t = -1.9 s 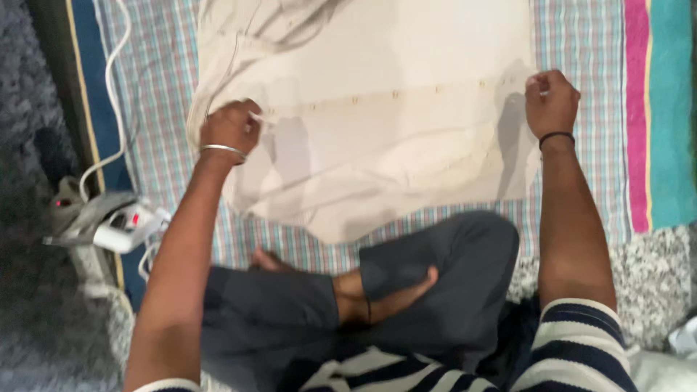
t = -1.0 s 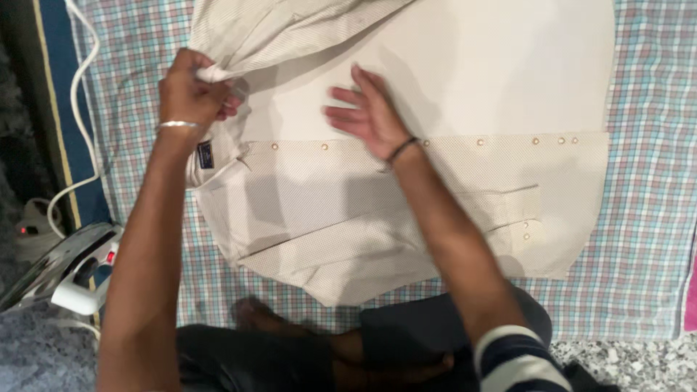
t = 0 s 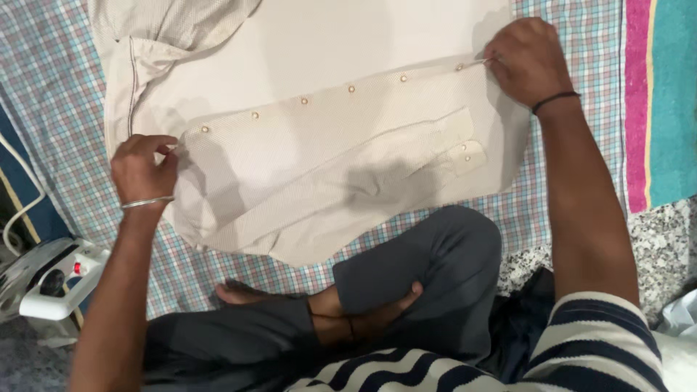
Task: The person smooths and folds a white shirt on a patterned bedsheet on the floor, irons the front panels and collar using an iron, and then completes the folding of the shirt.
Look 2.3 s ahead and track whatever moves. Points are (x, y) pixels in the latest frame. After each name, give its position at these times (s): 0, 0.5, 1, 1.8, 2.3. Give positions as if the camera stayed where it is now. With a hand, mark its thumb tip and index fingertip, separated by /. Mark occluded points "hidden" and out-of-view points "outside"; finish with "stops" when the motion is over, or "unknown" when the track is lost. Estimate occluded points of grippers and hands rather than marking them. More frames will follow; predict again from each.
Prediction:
white button-up shirt: (321, 93) (313, 83) (320, 97) (331, 75) (314, 80)
left hand: (171, 155)/(172, 147) (188, 208)/(192, 196) (130, 86)/(77, 55) (121, 81)/(104, 78) (134, 101)/(118, 90)
right hand: (492, 64)/(496, 65) (504, 115)/(504, 112) outside outside outside

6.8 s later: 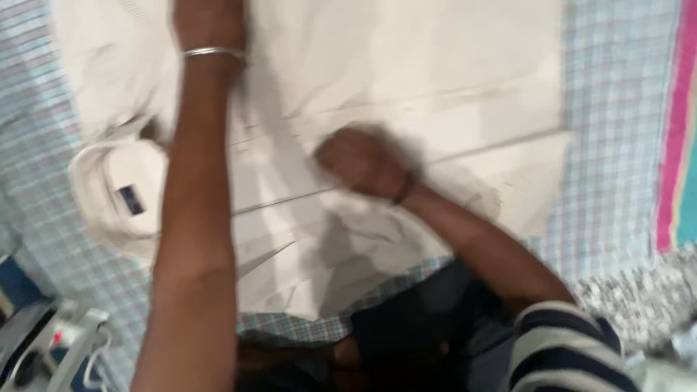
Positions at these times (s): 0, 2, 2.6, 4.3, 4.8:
white button-up shirt: (327, 114) (324, 118) (324, 115) (304, 119) (318, 121)
left hand: (226, 4)/(231, 6) (302, 66)/outside (333, 119)/(283, 45) (192, 17)/outside unknown
right hand: (323, 165)/(322, 158) (343, 32)/outside (488, 15)/outside unknown

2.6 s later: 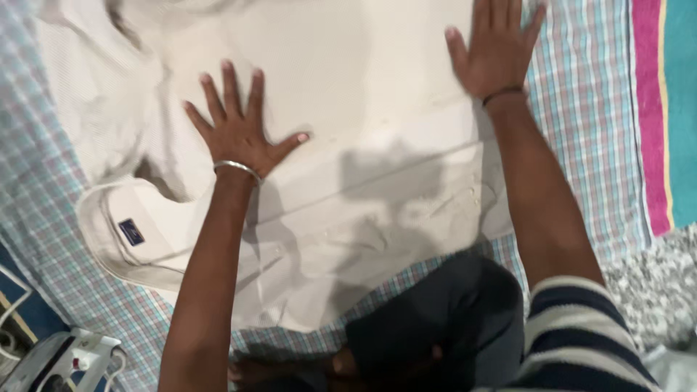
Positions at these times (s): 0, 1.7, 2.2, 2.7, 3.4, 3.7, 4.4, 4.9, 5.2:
white button-up shirt: (300, 136) (280, 142) (293, 143) (306, 145) (309, 185) (303, 178) (276, 184) (282, 191) (276, 182)
left hand: (308, 140)/(254, 73) (163, 56)/(162, 28) unknown

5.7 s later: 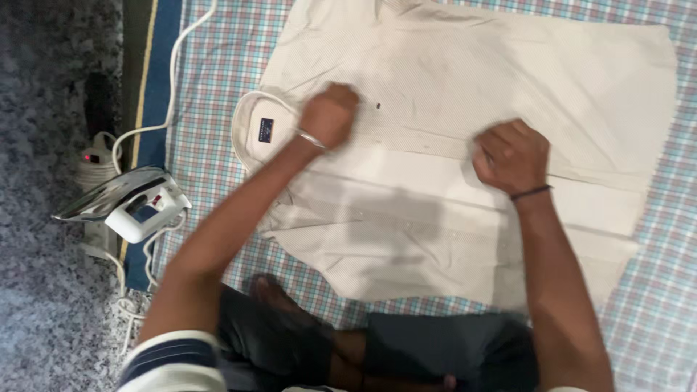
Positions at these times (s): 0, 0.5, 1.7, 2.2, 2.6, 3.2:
white button-up shirt: (441, 147) (461, 147) (454, 146) (457, 149) (468, 155) (469, 157)
left hand: (343, 116)/(353, 104) (330, 17)/outside (309, 131)/(313, 128) (460, 130)/(466, 87) (459, 168)/(476, 125) (396, 152)/(411, 148)
right hand: (478, 148)/(476, 141) (444, 113)/(452, 75) (440, 119)/(452, 74) (484, 133)/(504, 92) (692, 189)/outside (695, 204)/(693, 197)

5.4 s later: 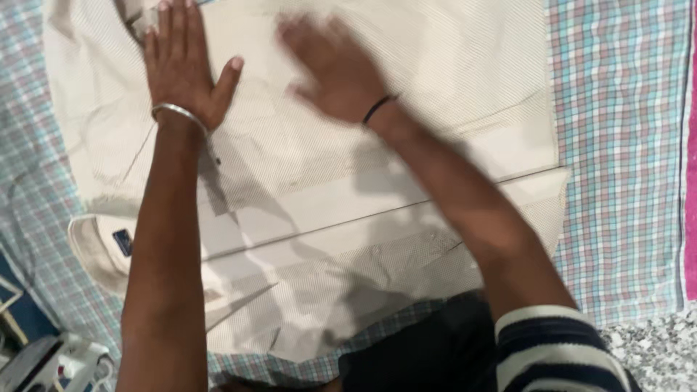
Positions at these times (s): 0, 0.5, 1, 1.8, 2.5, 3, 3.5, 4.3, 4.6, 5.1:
white button-up shirt: (321, 158) (320, 166) (320, 168) (314, 179) (326, 163) (320, 157) (312, 180) (312, 180) (312, 180) (328, 150)
white and chrome electric iron: (54, 368) (54, 368) (54, 368) (54, 368) (54, 368) (54, 368) (54, 368) (153, 299) (335, 153) (364, 130)
left hand: (238, 61)/(189, 3) (240, 60)/(194, 10) (387, 146)/(388, 96) (434, 156)/(449, 117) (181, 127)/(133, 118) (147, 145)/(109, 114) outside outside (174, 380)/(161, 367) (162, 224)/(167, 231)

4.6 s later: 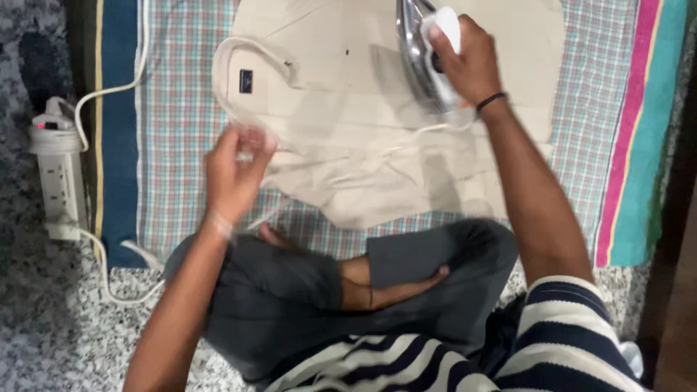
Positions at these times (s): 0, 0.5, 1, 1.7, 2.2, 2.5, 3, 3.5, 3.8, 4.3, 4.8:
white button-up shirt: (392, 87) (405, 72) (393, 72) (391, 82) (381, 79) (374, 71) (374, 71) (392, 82) (396, 89) (398, 97) (395, 103)
white and chrome electric iron: (430, 57) (431, 72) (404, 84) (336, 86) (308, 88) (307, 92) (312, 89) (352, 91) (362, 96) (432, 99) (471, 102)
left hand: (272, 152)/(260, 142) (264, 66)/(261, 75) (269, 70)/(260, 75) (262, 81)/(256, 82) (237, 89)/(232, 81) (267, 111)/(256, 119) (257, 91)/(248, 96) (270, 85)/(255, 92) (269, 94)/(260, 96) (267, 94)/(258, 99) (265, 98)/(256, 103)
right hand: (432, 30)/(444, 39) (431, 70)/(441, 50) (389, 81)/(403, 66) (309, 83)/(337, 66) (275, 86)/(302, 68) (276, 92)/(298, 72) (278, 95)/(304, 75) (327, 89)/(351, 72) (343, 90)/(363, 73) (427, 91)/(449, 79) (471, 82)/(494, 81)

